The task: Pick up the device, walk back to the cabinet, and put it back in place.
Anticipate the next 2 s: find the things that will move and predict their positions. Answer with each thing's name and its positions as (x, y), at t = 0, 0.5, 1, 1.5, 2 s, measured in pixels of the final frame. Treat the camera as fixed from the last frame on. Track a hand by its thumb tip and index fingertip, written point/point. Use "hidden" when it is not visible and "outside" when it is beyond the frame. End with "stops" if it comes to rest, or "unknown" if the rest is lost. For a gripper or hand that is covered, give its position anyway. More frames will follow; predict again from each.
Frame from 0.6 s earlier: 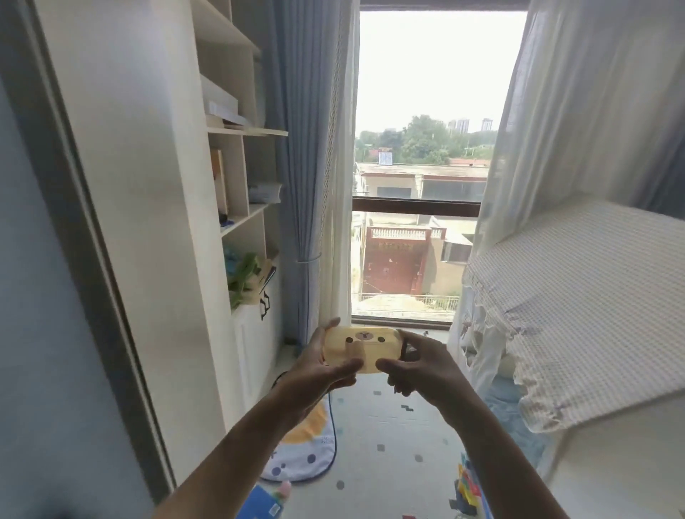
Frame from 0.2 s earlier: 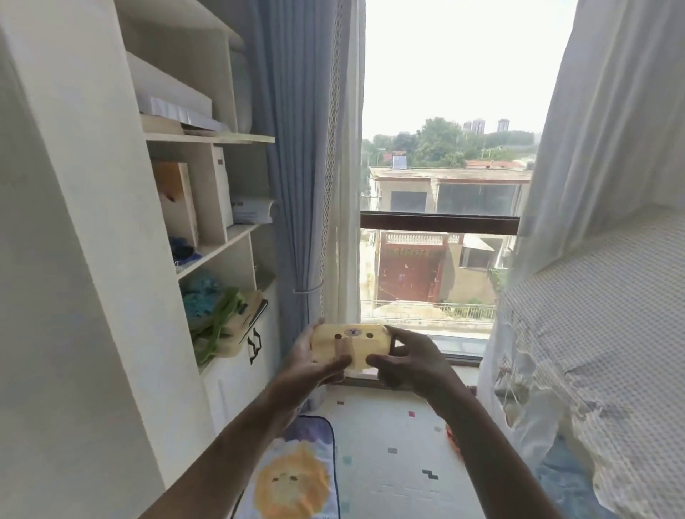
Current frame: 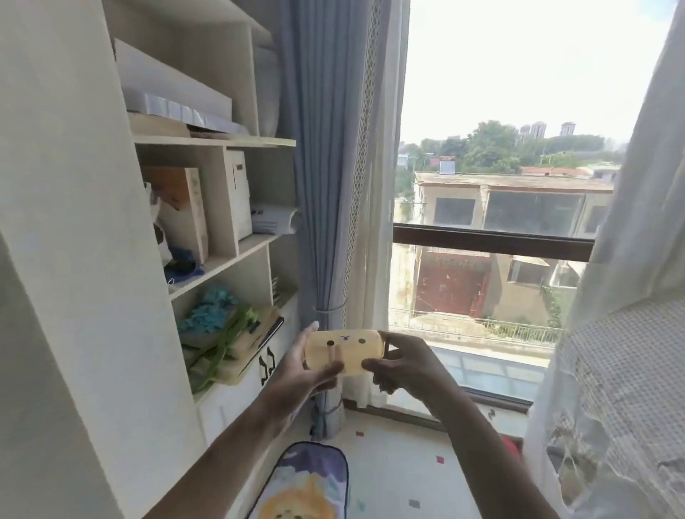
small yellow bear-face device: (344, 351) (320, 261) (287, 233) (251, 234) (246, 241)
left hand: (350, 368)/(320, 325) (324, 266)/(300, 255) (293, 237)/(267, 229) (257, 236)/(240, 237) (248, 240)/(236, 242)
right hand: (366, 366)/(364, 347) (334, 264)/(332, 255) (298, 234)/(294, 231) (261, 235)/(250, 227) (259, 242)/(255, 242)

